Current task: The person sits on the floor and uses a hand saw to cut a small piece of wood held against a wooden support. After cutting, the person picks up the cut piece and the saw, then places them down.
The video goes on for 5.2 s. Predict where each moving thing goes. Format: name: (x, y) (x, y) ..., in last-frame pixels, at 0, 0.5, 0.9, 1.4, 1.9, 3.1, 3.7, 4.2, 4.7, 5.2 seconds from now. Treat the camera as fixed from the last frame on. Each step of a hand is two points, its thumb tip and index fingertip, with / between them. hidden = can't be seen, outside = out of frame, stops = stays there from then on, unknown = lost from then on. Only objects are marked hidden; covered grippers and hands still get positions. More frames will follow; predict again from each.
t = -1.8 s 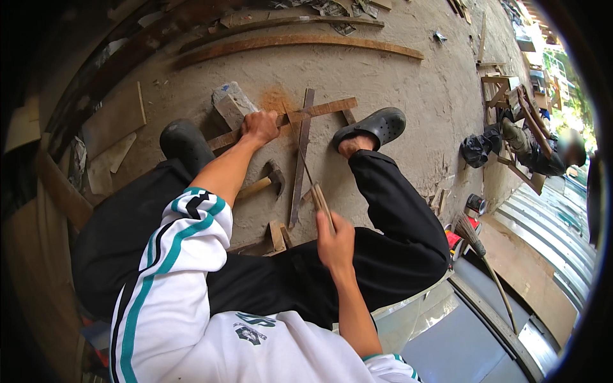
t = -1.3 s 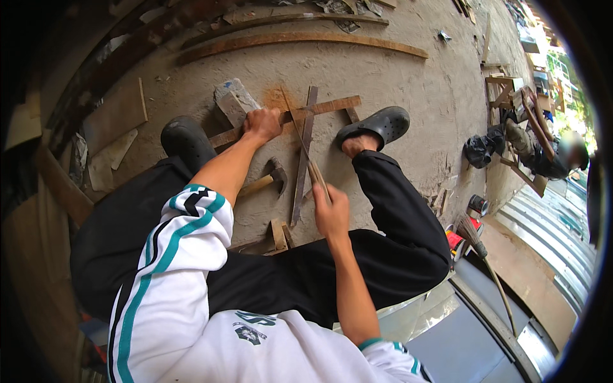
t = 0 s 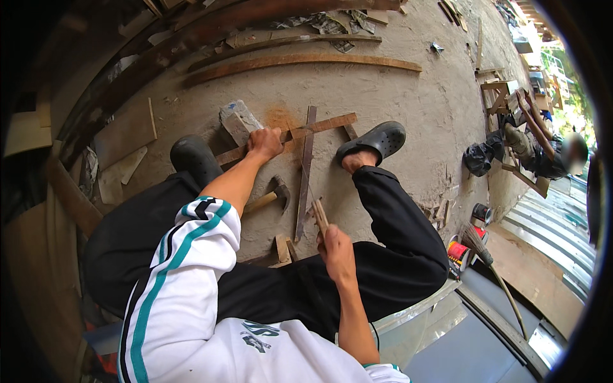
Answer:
hand saw with wooden handle: (315, 201) (312, 204) (313, 199) (311, 195) (318, 203) (302, 153) (301, 161) (307, 163) (304, 163) (300, 163)
right hand: (323, 217)/(318, 238) (322, 217)/(320, 241) (323, 217)/(323, 240) (319, 209)/(320, 233) (328, 218)/(326, 242) (312, 174)/(310, 196) (309, 180)/(310, 202) (314, 186)/(313, 208) (311, 182)/(311, 203) (311, 188)/(312, 209)

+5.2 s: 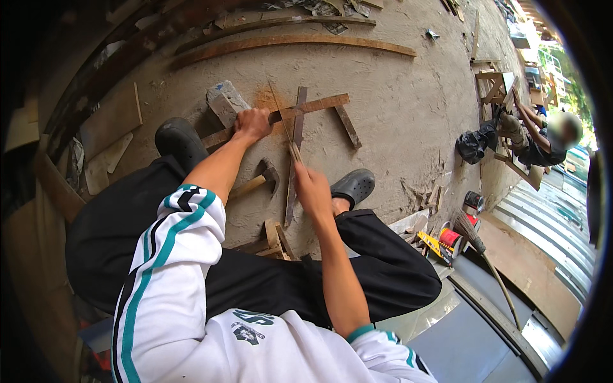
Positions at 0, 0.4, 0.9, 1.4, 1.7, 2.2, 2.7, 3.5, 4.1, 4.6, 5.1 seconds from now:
hand saw with wooden handle: (291, 145) (292, 131) (288, 121) (291, 131) (302, 189) (304, 187) (298, 174) (295, 131) (296, 149) (293, 140) (295, 142)
right hand: (303, 170)/(304, 192) (299, 151)/(300, 173) (293, 141)/(293, 158) (298, 156)/(297, 172) (311, 209)/(310, 228) (310, 203)/(309, 222) (310, 191)/(308, 215) (302, 154)/(302, 177) (304, 170)/(304, 193) (304, 164)/(304, 188) (302, 163)/(301, 187)

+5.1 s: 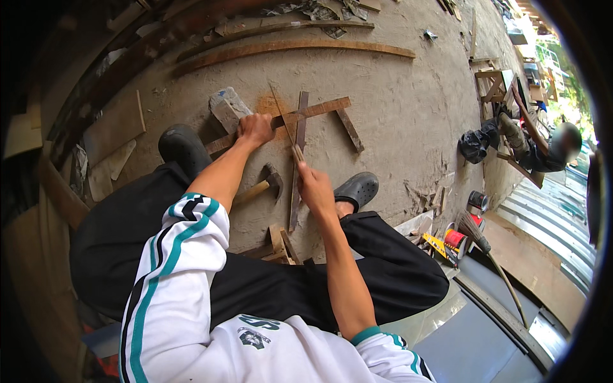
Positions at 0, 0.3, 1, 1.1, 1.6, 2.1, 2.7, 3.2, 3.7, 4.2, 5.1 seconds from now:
hand saw with wooden handle: (294, 146) (301, 172) (294, 146) (302, 181) (297, 171) (295, 161) (312, 201) (307, 189) (306, 192) (305, 194) (302, 188)
right hand: (302, 167)/(302, 191) (310, 187)/(311, 211) (302, 167)/(303, 191) (313, 198)/(314, 223) (307, 195)/(309, 217) (306, 182)/(306, 206) (317, 214)/(317, 235) (312, 202)/(311, 223) (311, 205)/(311, 224) stops

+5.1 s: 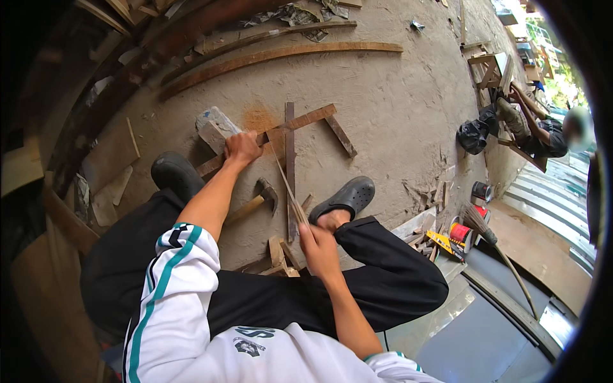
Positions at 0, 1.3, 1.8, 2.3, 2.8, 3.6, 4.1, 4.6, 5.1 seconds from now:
hand saw with wooden handle: (295, 203) (286, 161) (284, 167) (283, 162) (289, 181) (290, 188) (285, 179) (286, 178) (290, 191)
right hand: (302, 222)/(304, 241) (294, 180)/(297, 197) (291, 185)/(294, 204) (291, 181)/(295, 202) (296, 202)/(299, 220) (296, 205)/(300, 226) (291, 195)/(293, 215) (293, 199)/(295, 216) (298, 213)/(301, 231)

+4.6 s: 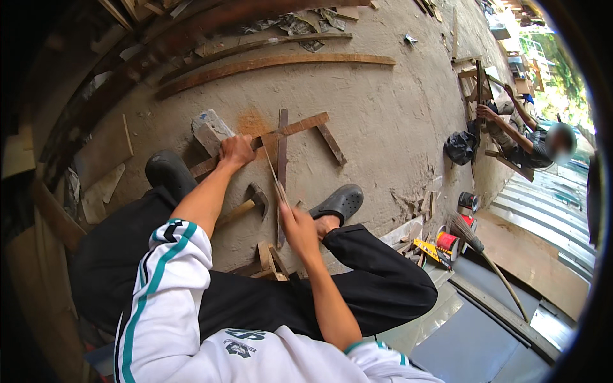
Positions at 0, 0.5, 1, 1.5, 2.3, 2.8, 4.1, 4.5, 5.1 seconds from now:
hand saw with wooden handle: (278, 183) (282, 196) (284, 200) (279, 182) (284, 193) (286, 195) (275, 172) (274, 147) (276, 157)
right hand: (284, 203)/(286, 221) (289, 217)/(291, 235) (293, 219)/(294, 239) (287, 202)/(288, 221) (292, 213)/(294, 232) (296, 214)/(297, 234) (284, 198)/(287, 217) (279, 169)/(282, 188) (284, 177)/(287, 197)

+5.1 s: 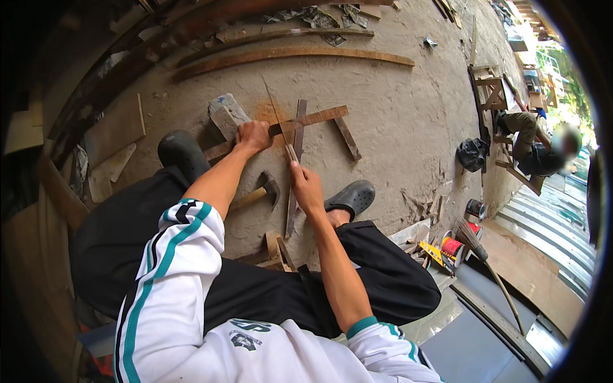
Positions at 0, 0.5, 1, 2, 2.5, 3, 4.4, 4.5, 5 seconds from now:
hand saw with wooden handle: (288, 146) (285, 142) (285, 138) (285, 158) (291, 177) (297, 193) (297, 194) (303, 207) (306, 214)
right hand: (296, 166)/(297, 187) (295, 162)/(296, 182) (291, 158)/(291, 175) (295, 182)/(294, 195) (300, 199)/(299, 214) (305, 211)/(305, 233) (304, 213)/(304, 233) (311, 227)/(310, 248) (311, 233)/(311, 254)

